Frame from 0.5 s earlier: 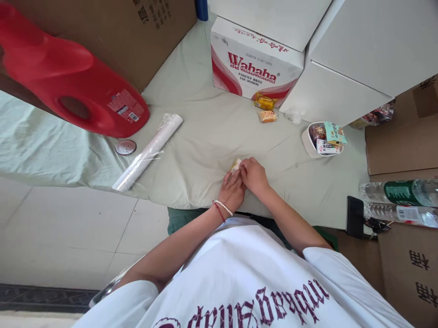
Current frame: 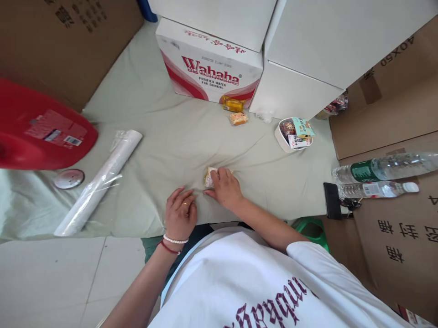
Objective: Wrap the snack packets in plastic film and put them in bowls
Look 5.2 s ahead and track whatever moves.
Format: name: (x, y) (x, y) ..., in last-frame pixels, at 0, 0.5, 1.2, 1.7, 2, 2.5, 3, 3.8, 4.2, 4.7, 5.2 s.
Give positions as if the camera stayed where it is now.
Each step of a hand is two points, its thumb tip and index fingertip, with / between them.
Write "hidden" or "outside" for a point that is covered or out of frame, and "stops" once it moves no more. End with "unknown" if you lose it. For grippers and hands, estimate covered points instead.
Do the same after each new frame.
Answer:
yellow-edged cracker packet: (211, 178) (313, 148) (303, 131) (308, 129) (307, 130) (305, 130) stops
clear plastic film sheet: (211, 177) (312, 147) (304, 131) (308, 129) (307, 130) (305, 130) stops
clear plastic film sheet: (267, 116) (267, 116) (267, 116) (267, 116) (267, 116) (267, 116) (263, 110) (245, 186) (237, 189) (237, 190) (235, 187)
left hand: (194, 203)/(199, 199) (195, 199)/(198, 195) (195, 197)/(198, 193) (195, 199)/(197, 194) (195, 200)/(197, 194) (195, 200)/(198, 195) (194, 201)/(199, 196) (220, 188)/(212, 173) (229, 188)/(229, 189) (219, 187)/(215, 189) (214, 190)/(210, 192)
right hand: (207, 188)/(210, 176) (319, 144)/(319, 137) (308, 127)/(308, 128) (315, 120)/(309, 123) (287, 127)/(296, 120) (291, 121)/(298, 116) (263, 112)/(265, 113) (254, 190)/(256, 190) (258, 179)/(255, 178) (246, 181)/(247, 184) (253, 182)/(254, 179)

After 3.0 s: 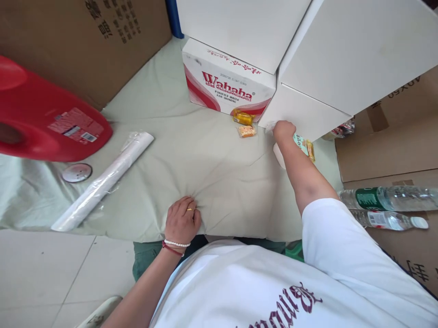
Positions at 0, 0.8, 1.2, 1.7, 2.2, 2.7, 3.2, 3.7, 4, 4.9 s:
clear plastic film sheet: (272, 127) (247, 202) (239, 205) (239, 206) (236, 202) (230, 206) (216, 205) (211, 198) (207, 199) (215, 202)
left hand: (194, 209)/(199, 205) (223, 200)/(216, 183) (232, 202)/(231, 202) (221, 199)/(216, 200) (216, 201)/(211, 202) (203, 201)/(196, 200) (198, 208)/(195, 194) (196, 197)/(197, 205) (214, 202)/(212, 206) (179, 190)/(174, 185)
right hand: (271, 129)/(273, 130) (256, 207)/(258, 207) (262, 195)/(258, 194) (250, 196)/(250, 198) (256, 198)/(257, 195) (263, 194)/(262, 195) (230, 206)/(229, 209) (229, 202)/(232, 206) (222, 203)/(226, 206) (241, 189)/(244, 194)

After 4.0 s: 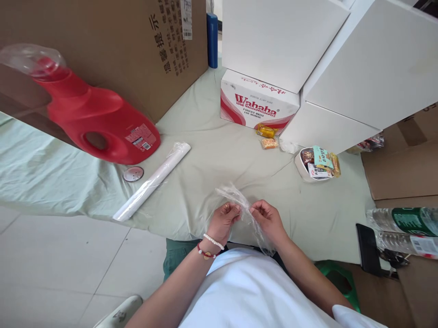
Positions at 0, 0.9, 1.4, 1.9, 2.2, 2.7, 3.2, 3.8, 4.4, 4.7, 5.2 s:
orange cracker packet: (269, 143) (269, 143) (269, 143) (269, 143) (268, 143) (272, 152) (247, 197) stops
clear plastic film sheet: (239, 202) (245, 206) (249, 206) (252, 201) (249, 203) (249, 203) (249, 203) (249, 203) (251, 200) (250, 194) (248, 193)
left hand: (243, 206)/(238, 211) (211, 193)/(207, 188) (234, 199)/(231, 182) (228, 198)/(225, 181) (229, 198)/(226, 181) (229, 198)/(225, 181) (228, 197)/(225, 180) (227, 197)/(224, 180) (211, 209)/(227, 200) (221, 213)/(225, 206) (222, 189)/(216, 181)
right hand: (249, 208)/(252, 212) (265, 197)/(268, 202) (274, 192)/(274, 199) (284, 179)/(282, 182) (276, 151)/(271, 141) (275, 150)/(270, 151) (248, 189)/(250, 187) (245, 204)/(241, 190) (263, 225)/(256, 222) (264, 207)/(256, 206) (258, 178)/(257, 170)

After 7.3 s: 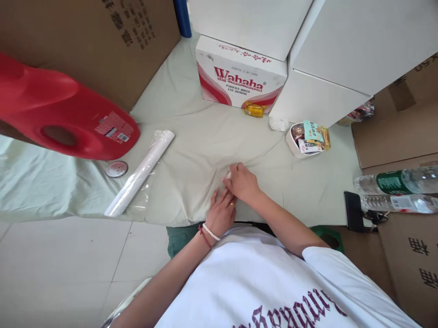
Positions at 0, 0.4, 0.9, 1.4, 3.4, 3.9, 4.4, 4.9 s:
yellow-edged cracker packet: (325, 138) (325, 138) (325, 138) (325, 138) (325, 138) (325, 138) (331, 145) (362, 146)
orange cracker packet: (229, 176) (234, 172) (347, 128) (314, 126) (320, 123) (320, 123) (322, 127) (356, 128)
clear plastic film sheet: (229, 175) (235, 172) (346, 128) (314, 126) (320, 123) (320, 123) (322, 127) (356, 128)
clear plastic film sheet: (279, 124) (279, 124) (279, 124) (279, 124) (328, 106) (246, 182) (210, 187) (207, 184)
white bowl of snacks: (305, 140) (305, 140) (305, 140) (305, 140) (305, 140) (305, 140) (311, 147) (340, 146)
left hand: (232, 205)/(239, 197) (217, 198)/(222, 195) (219, 197)/(222, 194) (221, 195)/(224, 193) (250, 179)/(243, 182) (251, 182)/(240, 177) (207, 190)/(201, 188) (213, 194)/(207, 190)
right hand: (224, 178)/(230, 171) (234, 179)/(234, 173) (361, 128)/(358, 119) (312, 119)/(313, 122) (332, 107)/(330, 109) (297, 170)/(291, 165) (308, 163)/(309, 162) (335, 161)/(336, 160)

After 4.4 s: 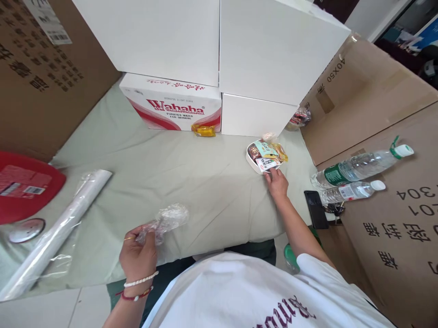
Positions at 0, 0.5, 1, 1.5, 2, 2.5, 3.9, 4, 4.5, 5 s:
yellow-edged cracker packet: (281, 152) (307, 148) (310, 136) (308, 130) stops
orange cracker packet: (270, 138) (300, 133) (303, 124) hidden hidden hidden hidden hidden hidden hidden
clear plastic film sheet: (270, 138) (300, 133) (303, 124) hidden hidden hidden hidden hidden hidden hidden
clear plastic film sheet: (168, 220) (163, 218) (162, 217) (163, 217) (176, 209) (197, 205) (211, 192) (211, 195) (207, 200) (212, 199)
white bowl of snacks: (265, 157) (291, 151) (294, 139) (296, 134) stops
left hand: (152, 229)/(147, 228) (159, 232)/(153, 229) (164, 229)/(158, 226) (166, 230)/(157, 227) (172, 221)/(167, 224) (177, 220)/(176, 223) (213, 215)/(215, 217) (214, 215)/(214, 217) (197, 204)/(197, 209) (191, 216)/(201, 209)
right hand: (266, 173)/(268, 171) (292, 165)/(293, 163) (295, 153)/(297, 150) (294, 146)/(297, 144) (274, 173)/(273, 172) (210, 196)/(214, 195) (212, 207)/(216, 201) (212, 207)/(216, 204) (219, 197)/(221, 193) (232, 191)/(237, 185)

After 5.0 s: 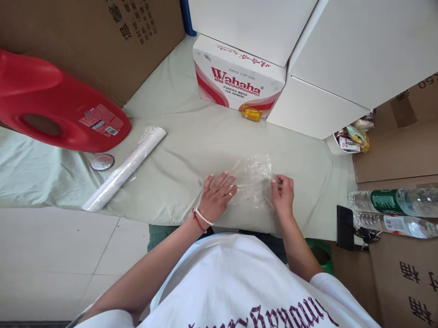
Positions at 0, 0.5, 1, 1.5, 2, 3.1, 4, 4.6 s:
golden yellow snack packet: (251, 113) (251, 113) (252, 115) (248, 115) (238, 120) (245, 191) (250, 184) (254, 179)
left hand: (225, 193)/(236, 189) (232, 188)/(236, 182) (231, 188)/(235, 178) (228, 189)/(233, 174) (230, 192)/(228, 175) (228, 196)/(223, 176) stops
right hand: (268, 183)/(272, 177) (290, 180)/(290, 179) (258, 117)/(262, 114) (256, 123)/(263, 111) (250, 121)/(253, 120) (251, 185)/(249, 184) (266, 175)/(265, 173) (256, 185)/(253, 174)

